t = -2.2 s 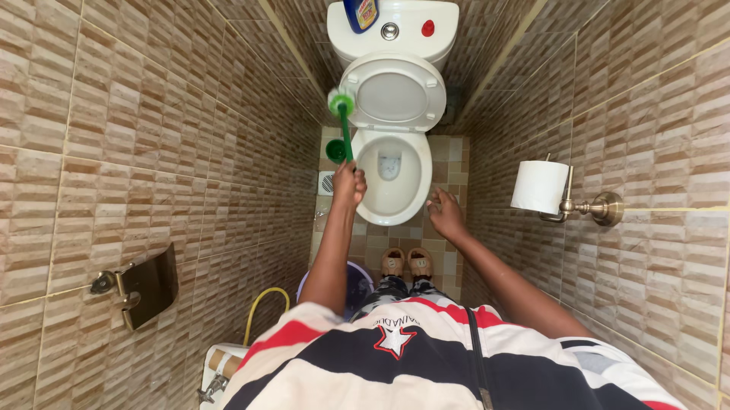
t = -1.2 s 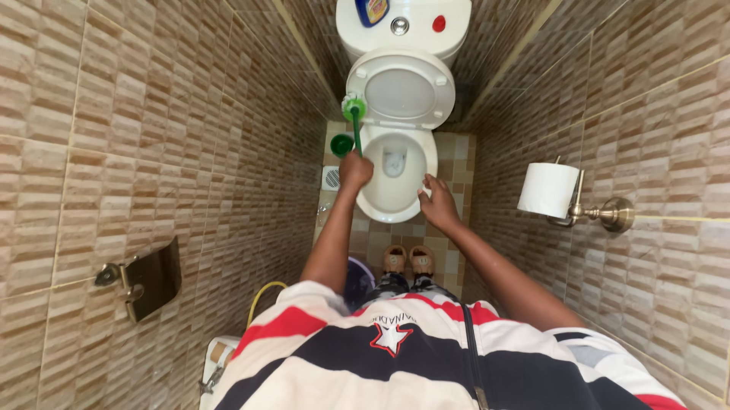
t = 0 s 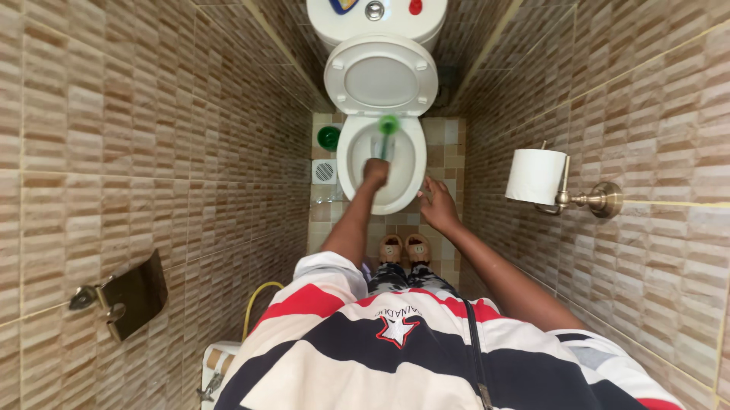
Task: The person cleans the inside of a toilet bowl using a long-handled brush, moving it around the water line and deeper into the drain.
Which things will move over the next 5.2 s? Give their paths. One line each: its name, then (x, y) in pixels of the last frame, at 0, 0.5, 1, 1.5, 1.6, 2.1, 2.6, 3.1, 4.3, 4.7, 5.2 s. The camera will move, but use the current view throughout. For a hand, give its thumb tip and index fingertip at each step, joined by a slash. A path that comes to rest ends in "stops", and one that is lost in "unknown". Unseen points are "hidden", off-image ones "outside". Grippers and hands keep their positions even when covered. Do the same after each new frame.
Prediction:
green long-handled toilet brush: (386, 139) (372, 139) (385, 141) (371, 138) (394, 144) (374, 161) (376, 162) (374, 169) (394, 96) (379, 86) (336, 99)
left hand: (385, 161)/(385, 169) (382, 158)/(385, 166) (397, 165)/(396, 171) (393, 166)/(390, 169) (401, 173)/(398, 174) (376, 184)/(373, 183) (383, 179)/(381, 180) (362, 211)/(367, 210) (366, 167)/(362, 143) (361, 164)/(355, 142) (348, 161)/(338, 150)
right hand: (420, 194)/(425, 176) (427, 192)/(435, 176) (424, 191)/(432, 175) (420, 197)/(427, 182) (418, 197)/(423, 181) (411, 186)/(416, 173) (411, 174)/(416, 161) (414, 176)/(419, 163) (428, 194)/(435, 177) (428, 195)/(435, 179) (405, 198)/(411, 180)

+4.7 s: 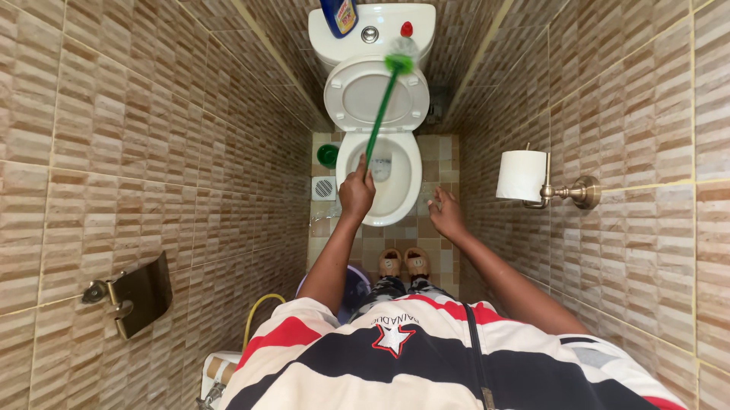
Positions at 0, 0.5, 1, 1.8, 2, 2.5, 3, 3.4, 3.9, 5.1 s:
green long-handled toilet brush: (384, 102) (346, 114) (331, 125) (363, 132) (381, 144) (366, 138) (368, 130) (349, 130) (325, 106) (378, 175)
left hand: (369, 172)/(363, 153) (356, 170)/(348, 160) (353, 165)/(349, 158) (366, 187)/(358, 175) (384, 176)/(379, 167) (369, 164)/(372, 162) (371, 155)/(376, 154) (340, 162)/(339, 156) (310, 136)/(304, 127) (377, 192)/(376, 193)
right hand: (430, 202)/(437, 187) (409, 204)/(414, 188) (404, 208)/(409, 192) (413, 211)/(418, 195) (415, 213)/(419, 197) (423, 209)/(428, 193) (421, 207)/(427, 191) (419, 204)/(423, 186) (416, 211)/(420, 195) (406, 198)/(410, 187)

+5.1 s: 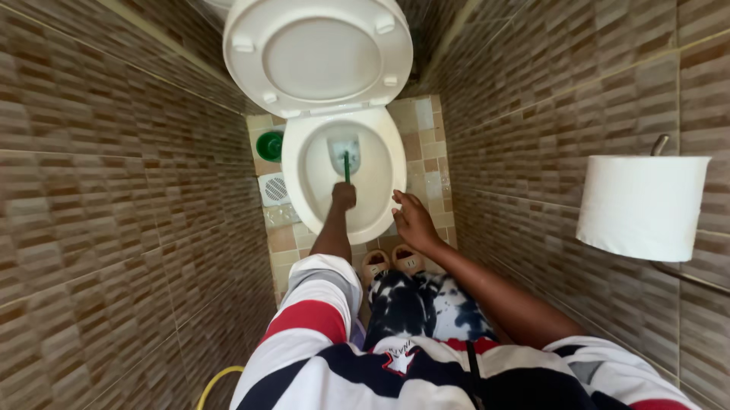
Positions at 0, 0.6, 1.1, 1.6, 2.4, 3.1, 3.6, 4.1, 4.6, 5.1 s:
green long-handled toilet brush: (347, 167) (364, 193) (389, 182) (361, 182) (291, 167) (298, 179) (278, 203) (287, 224) (307, 261) (333, 288)
left hand: (349, 191)/(347, 193) (355, 265)/(348, 244) (364, 233)/(365, 215) (356, 226)/(354, 223) (317, 200)/(316, 189) (320, 223)/(313, 208) (288, 256)/(284, 242) (300, 272)/(299, 265) (322, 309)/(319, 300) (339, 337)/(334, 323)
right hand: (394, 211)/(396, 191) (409, 218)/(409, 193) (424, 230)/(426, 204) (437, 230)/(440, 206) (401, 236)/(398, 209) (396, 236)/(398, 210) (399, 245)/(399, 218) (398, 263)/(395, 236) (390, 283)/(385, 254) (393, 301)/(389, 272)

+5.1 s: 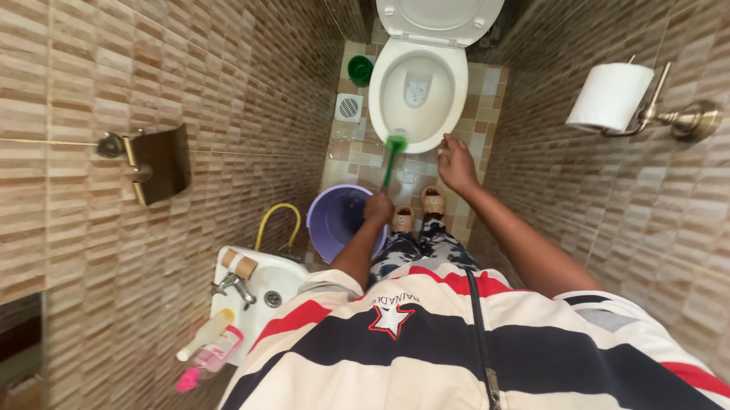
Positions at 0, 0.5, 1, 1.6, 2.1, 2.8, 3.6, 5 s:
green long-handled toilet brush: (391, 163) (405, 172) (379, 168) (392, 171) (433, 171) (432, 147) (396, 106) (421, 96)
left hand: (384, 197)/(382, 191) (400, 213)/(397, 212) (383, 204)/(381, 206) (388, 205)/(385, 201) (421, 215)/(418, 192) (403, 176)/(406, 171) (379, 139)/(376, 137) (419, 119)/(417, 114)
right hand: (441, 152)/(445, 134) (452, 169)/(457, 151) (462, 171)/(467, 154) (467, 169)/(474, 152) (488, 173)/(495, 157) (494, 172)/(502, 158) (466, 125)/(470, 111) (476, 126)/(479, 111)

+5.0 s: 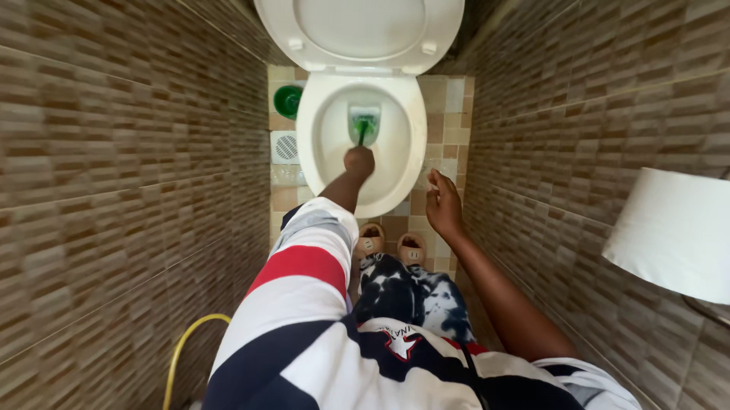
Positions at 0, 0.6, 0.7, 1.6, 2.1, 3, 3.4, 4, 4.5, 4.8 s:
green long-handled toilet brush: (362, 134) (325, 181) (338, 127) (311, 127) (329, 120) (362, 125) (389, 167) (391, 148) (380, 175) (382, 153)
left hand: (363, 164)/(359, 157) (326, 208)/(333, 212) (347, 173)/(347, 177) (303, 172)/(301, 175) (317, 148)/(318, 156) (372, 142)/(374, 145) (382, 202)/(381, 198) (386, 196)/(385, 176) (345, 222)/(357, 196) (353, 205)/(362, 182)
right hand: (433, 191)/(434, 170) (416, 186)/(420, 165) (416, 188)/(419, 166) (437, 196)/(440, 175) (438, 196)/(440, 173) (434, 200)/(436, 179) (428, 198)/(430, 177) stops

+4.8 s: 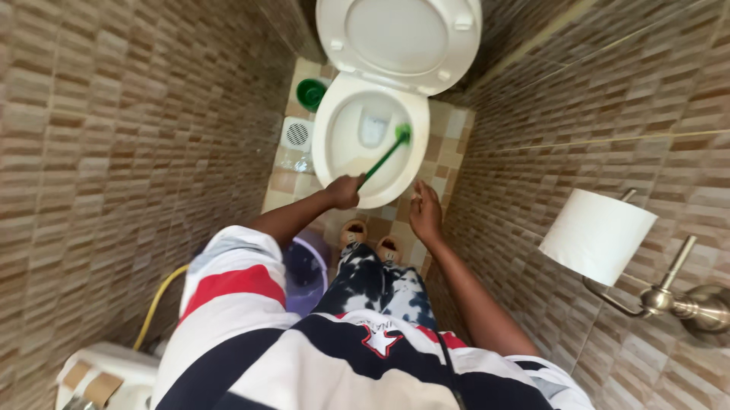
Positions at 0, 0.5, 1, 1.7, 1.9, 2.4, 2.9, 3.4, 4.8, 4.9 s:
green long-handled toilet brush: (386, 156) (359, 198) (364, 136) (366, 159) (356, 200) (369, 171) (373, 159) (381, 138) (334, 166) (343, 142)
left hand: (351, 196)/(363, 178) (326, 222)/(345, 202) (350, 170)/(349, 160) (361, 180)/(360, 189) (331, 230)/(337, 215) (331, 205)/(345, 184) (340, 194)/(353, 174) (365, 175)/(367, 163) (348, 190)/(350, 194) (360, 169)/(362, 174)
right hand: (414, 197)/(418, 180) (416, 196)/(420, 180) (411, 197)/(416, 183) (409, 152)/(414, 130) (421, 135)/(428, 114) (427, 115)/(433, 92) (414, 37)/outside (412, 84)/(420, 50) (394, 136)/(399, 109) (394, 141)/(397, 113)

